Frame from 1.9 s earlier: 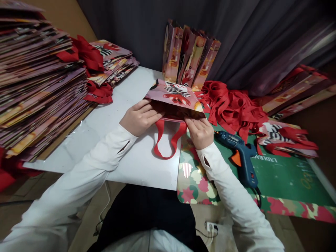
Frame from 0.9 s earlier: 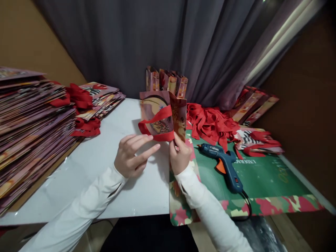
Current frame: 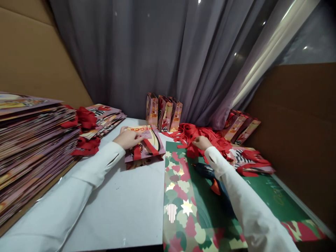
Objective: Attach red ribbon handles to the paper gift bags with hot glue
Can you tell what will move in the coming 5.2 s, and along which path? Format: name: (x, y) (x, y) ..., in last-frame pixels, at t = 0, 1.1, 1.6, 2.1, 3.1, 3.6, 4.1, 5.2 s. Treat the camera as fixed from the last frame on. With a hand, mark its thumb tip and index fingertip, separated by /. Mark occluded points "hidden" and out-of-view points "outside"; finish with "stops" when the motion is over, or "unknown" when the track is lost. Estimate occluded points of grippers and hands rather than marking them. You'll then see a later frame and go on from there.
pink butterfly-print paper gift bag: (143, 144) (144, 144) (144, 143) (146, 142) (149, 140) (149, 140) (150, 137) (151, 137)
red ribbon handle: (193, 148) (146, 173) (158, 174) (153, 178) (145, 176) (146, 176) (147, 174) (149, 174)
left hand: (145, 137)/(138, 143) (136, 177)/(139, 177) (139, 166)/(141, 165) unknown
right hand: (193, 141)/(193, 140) (155, 170)/(151, 173) (158, 161)/(160, 173) (147, 168)/(153, 168) (144, 163)/(146, 167) (146, 162)/(148, 164) (151, 158)/(152, 162) (149, 161)/(151, 163)

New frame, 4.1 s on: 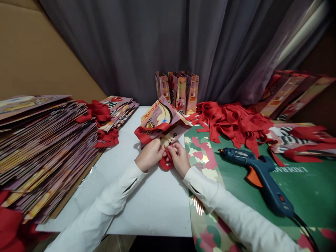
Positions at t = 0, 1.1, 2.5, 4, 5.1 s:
left hand: (163, 147)/(163, 147) (163, 146)/(166, 141) stops

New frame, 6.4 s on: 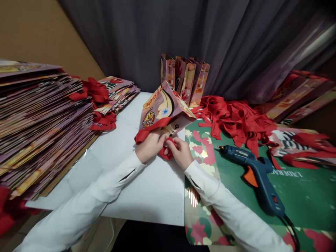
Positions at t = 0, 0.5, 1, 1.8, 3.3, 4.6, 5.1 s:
pink butterfly-print paper gift bag: (166, 112) (156, 106) (155, 109) (155, 115) (157, 117) (159, 116) (161, 117)
red ribbon handle: (167, 150) (181, 160) (223, 168) (178, 167) (175, 179) stops
left hand: (165, 134)/(167, 136) (156, 126)/(159, 118) (159, 130)/(162, 129) (167, 140)/(167, 138) (166, 140)/(167, 133) (167, 138)/(168, 130) (168, 140)/(169, 132)
right hand: (167, 141)/(167, 146) (200, 188)/(206, 209) (302, 208)/(304, 204) (172, 137)/(177, 147) (172, 140)/(172, 144) (171, 139)/(173, 137) (169, 141)/(169, 151)

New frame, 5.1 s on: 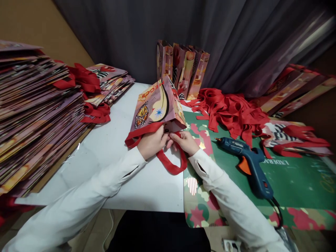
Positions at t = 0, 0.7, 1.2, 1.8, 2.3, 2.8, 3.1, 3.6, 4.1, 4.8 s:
pink butterfly-print paper gift bag: (159, 109) (163, 108) (165, 112) (165, 110) (164, 112) (168, 114) stops
red ribbon handle: (174, 170) (175, 166) (174, 174) (173, 174) (173, 174) (175, 171) (172, 161) (174, 160) (173, 181) (177, 181)
left hand: (167, 132)/(167, 124) (158, 134)/(160, 133) (162, 149)/(170, 145) (158, 153)/(171, 147) (158, 152)/(172, 146) (157, 149)/(172, 145) (157, 148)/(172, 144) (154, 148)/(172, 143) stops
right hand: (168, 133)/(168, 144) (181, 128)/(192, 116) (186, 122)/(180, 115) (161, 127)/(160, 124) (176, 106)/(174, 106) (165, 191)/(161, 172) (163, 182)/(164, 164) (159, 182)/(164, 161) (178, 164)/(182, 146) (180, 163)/(181, 147)

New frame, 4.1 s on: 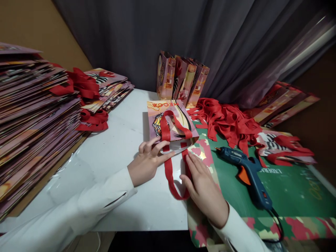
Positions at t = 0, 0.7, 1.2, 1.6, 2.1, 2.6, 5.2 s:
blue hot glue gun: (247, 170) (247, 170) (256, 168) (263, 167) (239, 171) (205, 152) hidden
left hand: (156, 159)/(176, 154) (156, 160)/(178, 154) (156, 160)/(178, 154) (156, 160)/(177, 155) (156, 160)/(176, 155) (157, 163)/(174, 157) (158, 167)/(174, 158)

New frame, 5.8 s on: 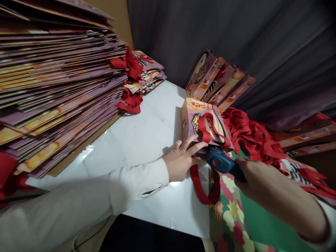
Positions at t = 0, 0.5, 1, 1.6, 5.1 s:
blue hot glue gun: (223, 162) (271, 178) (228, 154) (220, 151) (287, 186)
right hand: (243, 174)/(241, 178) (261, 196)/(255, 183) (236, 173)/(232, 167) (229, 169)/(223, 162) (284, 205)/(272, 186)

